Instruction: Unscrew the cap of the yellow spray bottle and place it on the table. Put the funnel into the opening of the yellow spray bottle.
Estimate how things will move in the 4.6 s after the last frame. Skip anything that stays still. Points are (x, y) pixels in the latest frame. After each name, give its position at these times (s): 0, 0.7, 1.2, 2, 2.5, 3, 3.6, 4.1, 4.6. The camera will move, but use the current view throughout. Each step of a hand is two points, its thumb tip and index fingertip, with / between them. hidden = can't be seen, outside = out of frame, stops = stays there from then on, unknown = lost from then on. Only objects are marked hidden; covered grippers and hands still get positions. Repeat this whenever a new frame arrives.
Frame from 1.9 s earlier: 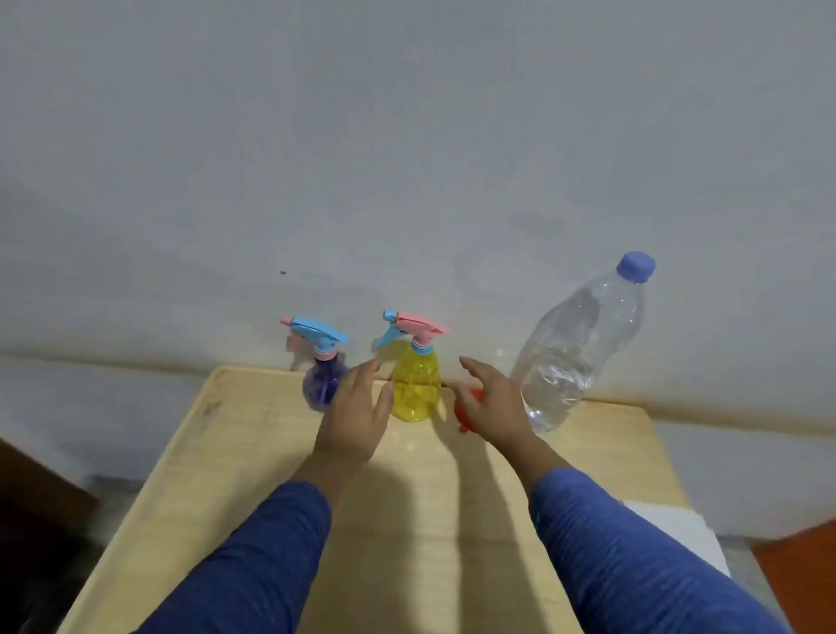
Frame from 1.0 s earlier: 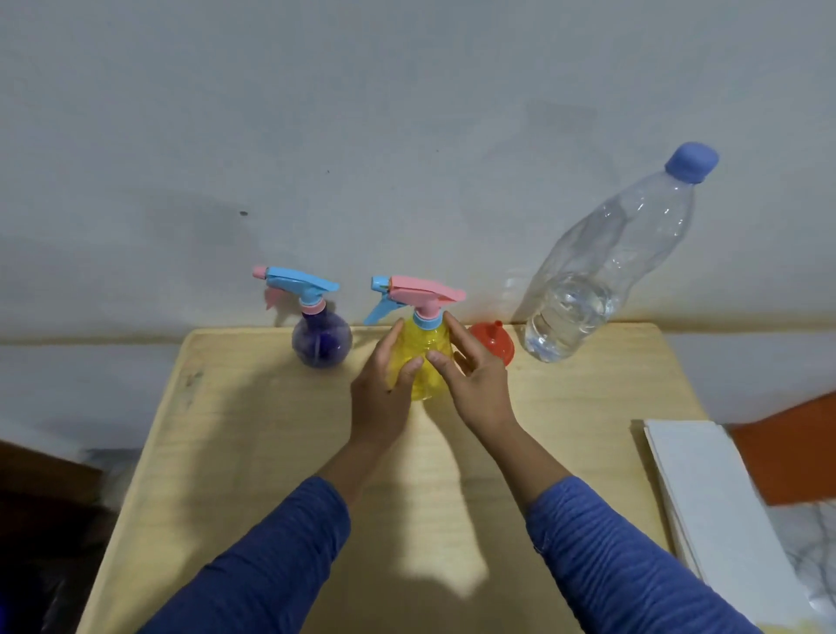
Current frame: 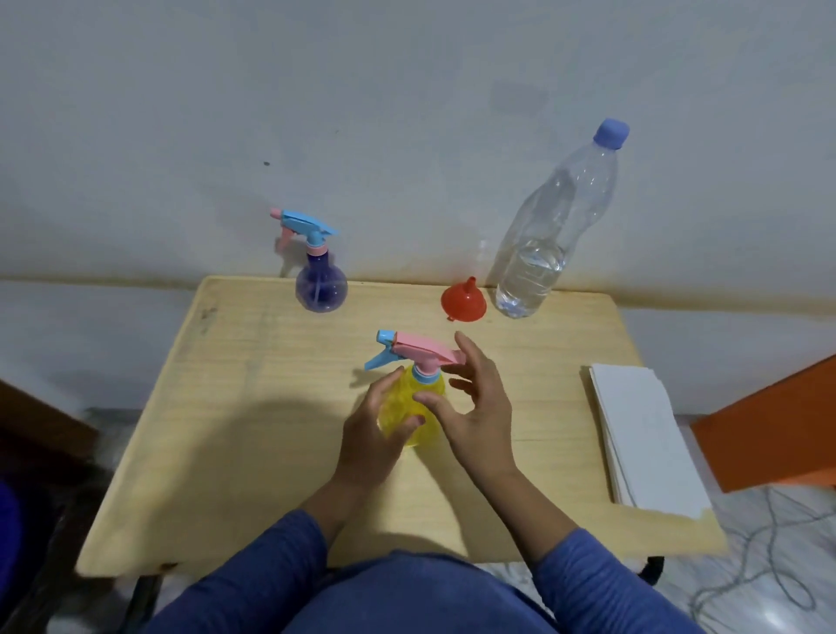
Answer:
pink spray nozzle with blue trigger and tube: (421, 352) (419, 359) (434, 358) (433, 352) (438, 356) (462, 191) (456, 358) (462, 369) (462, 369)
right hand: (417, 392)/(453, 332) (406, 386)/(421, 326) (425, 381)/(433, 315) (426, 376)/(423, 315) (426, 376)/(416, 322) (452, 228)/(479, 175) (456, 377)/(467, 354) (456, 324)/(485, 293) (447, 314)/(470, 285)

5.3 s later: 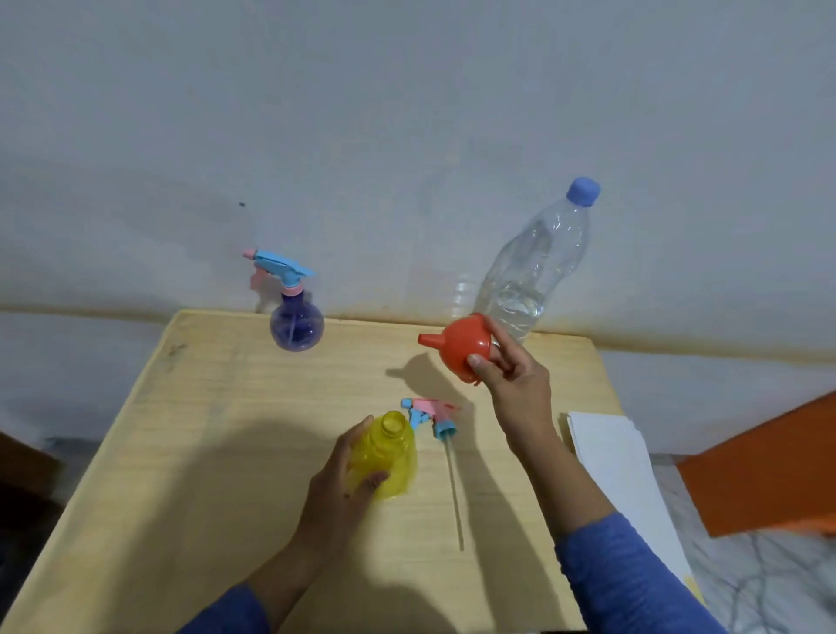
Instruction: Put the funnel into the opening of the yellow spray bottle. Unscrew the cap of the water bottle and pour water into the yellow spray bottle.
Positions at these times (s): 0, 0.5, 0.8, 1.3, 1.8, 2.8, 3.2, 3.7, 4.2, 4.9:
yellow spray bottle body: (384, 454) (386, 466) (386, 450) (385, 456) (385, 457) (393, 474) stops
red funnel: (462, 345) (426, 392) (405, 392) (393, 407) (393, 411) (400, 408) stops
clear plastic water bottle: (538, 265) (538, 265) (538, 265) (538, 265) (538, 265) (538, 265) (539, 280) (553, 300) (582, 420) (575, 446)
blue water bottle cap: (583, 192) (583, 192) (583, 192) (583, 192) (583, 192) (583, 192) (586, 190) (602, 212) (652, 309) (659, 359)
left hand: (389, 470)/(373, 417) (383, 487)/(372, 432) (386, 471)/(373, 420) (387, 470)/(373, 420) (390, 472)/(368, 418) (472, 222)/(456, 190) (583, 231)/(549, 186) (598, 269)/(571, 217) (642, 384)/(613, 305) (631, 431)/(610, 337)
right hand: (469, 360)/(489, 314) (445, 410)/(445, 358) (418, 420)/(409, 380) (412, 452)/(402, 420) (417, 437)/(407, 393) (575, 266)/(600, 266) (580, 193)/(594, 172) (588, 220)/(595, 203) (630, 311)/(637, 295) (645, 361)/(631, 326)

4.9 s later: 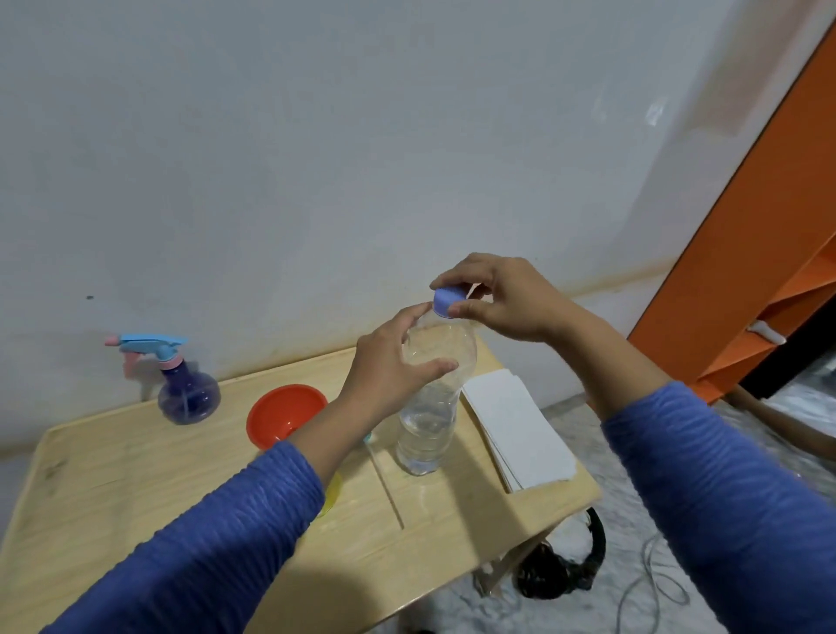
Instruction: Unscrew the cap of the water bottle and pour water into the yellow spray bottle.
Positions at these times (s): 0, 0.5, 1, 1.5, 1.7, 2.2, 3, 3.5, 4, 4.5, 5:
yellow spray bottle body: (330, 493) (330, 493) (330, 493) (330, 493) (330, 493) (330, 493) (306, 471) stops
clear plastic water bottle: (434, 390) (433, 389) (436, 382) (444, 378) (443, 375) (421, 374) (402, 377) (392, 349) (382, 338) stops
blue water bottle cap: (449, 301) (449, 298) (493, 391) (466, 465) stops
left hand: (459, 359)/(429, 301) (456, 362)/(427, 301) (451, 363)/(429, 298) (453, 361)/(428, 297) (453, 361)/(431, 296) (426, 328)/(381, 264) (342, 477)/(276, 477) (335, 474)/(275, 476) stops
right hand: (446, 307)/(432, 287) (440, 313)/(424, 288) (483, 402)/(499, 378) (460, 473)/(469, 448) (457, 422)/(496, 374) (397, 378)/(448, 299) (395, 398)/(341, 347) (393, 360)/(332, 341) (387, 350)/(321, 342) stops

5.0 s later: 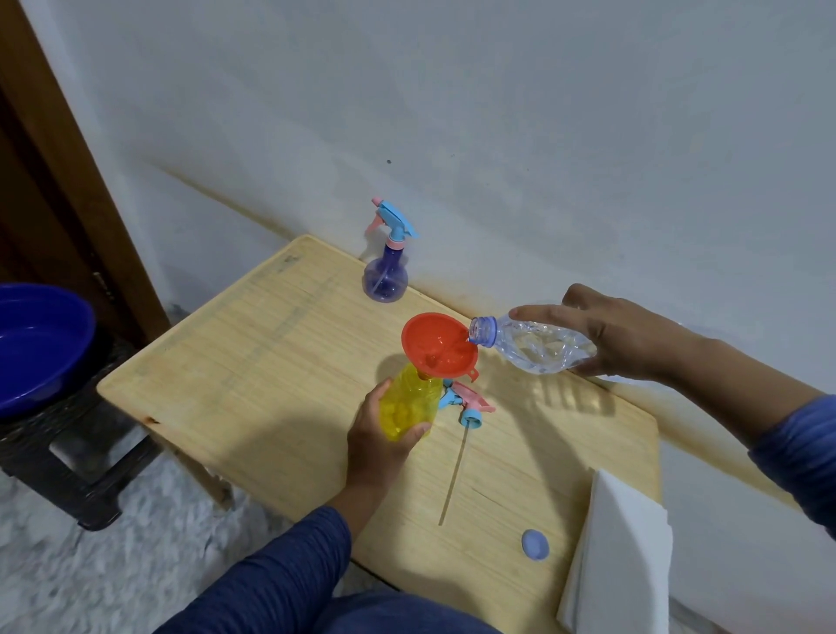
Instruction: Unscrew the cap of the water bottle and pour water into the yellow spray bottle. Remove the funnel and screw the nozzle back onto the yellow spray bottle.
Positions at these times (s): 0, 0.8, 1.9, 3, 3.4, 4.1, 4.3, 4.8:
red funnel: (439, 346) (439, 346) (439, 346) (435, 343) (433, 333) (445, 324) (473, 299) (443, 346)
clear plastic water bottle: (572, 348) (570, 353) (608, 414) (639, 426) stops
right hand: (566, 366)/(515, 304) (564, 370)/(517, 309) (571, 397)/(697, 362) (441, 381)/(451, 361) (451, 367)/(458, 354) (469, 348)/(474, 340) (503, 314)/(500, 309) (463, 348)/(458, 348)

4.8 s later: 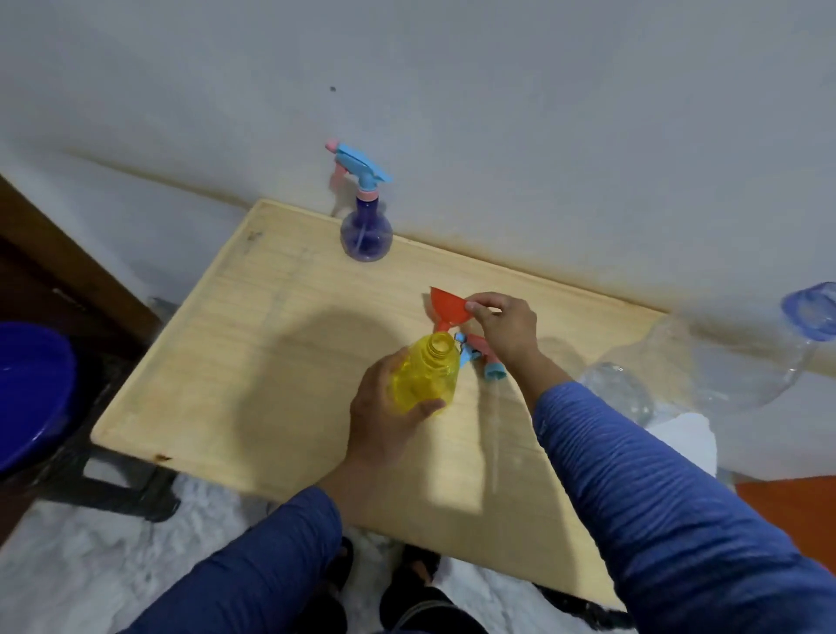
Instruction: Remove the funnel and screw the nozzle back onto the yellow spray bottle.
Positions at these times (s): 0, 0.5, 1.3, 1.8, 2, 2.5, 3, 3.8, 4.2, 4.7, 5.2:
pink spray nozzle with blue trigger and tube: (482, 350) (475, 347) (583, 214) (567, 150) (522, 198) (544, 150) (534, 181) (475, 249) (433, 316) (440, 314) (452, 314)
right hand: (471, 303)/(466, 304) (488, 335)/(509, 309) (575, 244)/(607, 193) (531, 197)/(606, 140) (494, 237)/(550, 184) (514, 200)/(583, 142) (501, 222)/(564, 175) (454, 288)/(497, 239) (433, 343)/(449, 300) (432, 345)/(461, 284) (419, 353)/(447, 294)

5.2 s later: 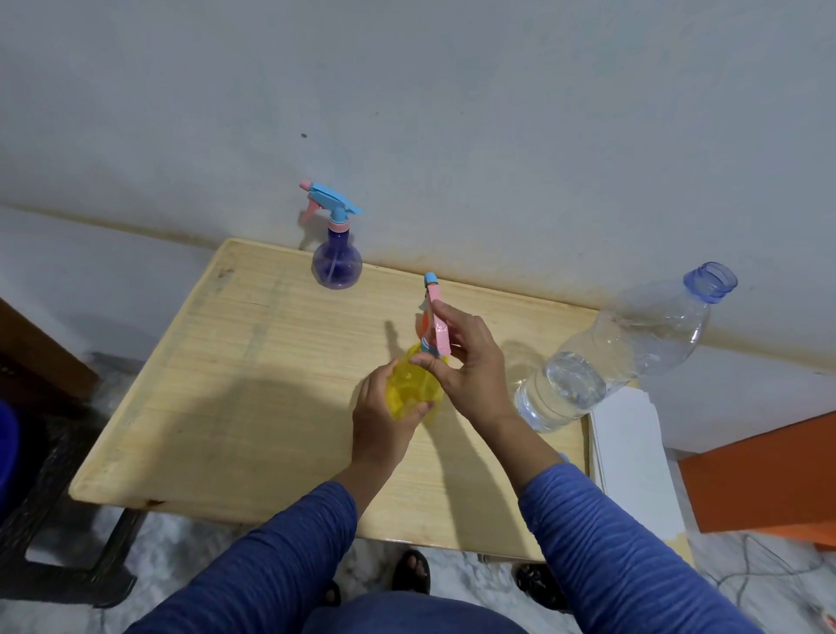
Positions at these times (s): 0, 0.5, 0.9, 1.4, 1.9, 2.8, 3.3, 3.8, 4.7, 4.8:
yellow spray bottle body: (414, 383) (413, 383) (411, 385) (412, 382) (408, 383) (414, 380) (412, 378) (434, 369) (448, 435) (450, 434)
pink spray nozzle with blue trigger and tube: (438, 320) (444, 323) (442, 325) (440, 325) (441, 326) (442, 324) (448, 320) (480, 284) (401, 338) (402, 338)
left hand: (431, 405)/(400, 363) (433, 405)/(401, 364) (431, 405)/(399, 365) (432, 403)/(401, 361) (430, 404)/(399, 363) (435, 399)/(401, 362) (430, 399)/(399, 360) (413, 395)/(389, 368) (297, 416)/(266, 396) (297, 416)/(265, 395)
right hand: (413, 358)/(433, 303) (419, 354)/(442, 308) (415, 359)/(440, 312) (429, 353)/(440, 312) (411, 347)/(442, 305) (423, 350)/(451, 289) (413, 346)/(492, 293) (451, 297)/(490, 241) (397, 336)/(381, 338) (401, 335)/(386, 342)

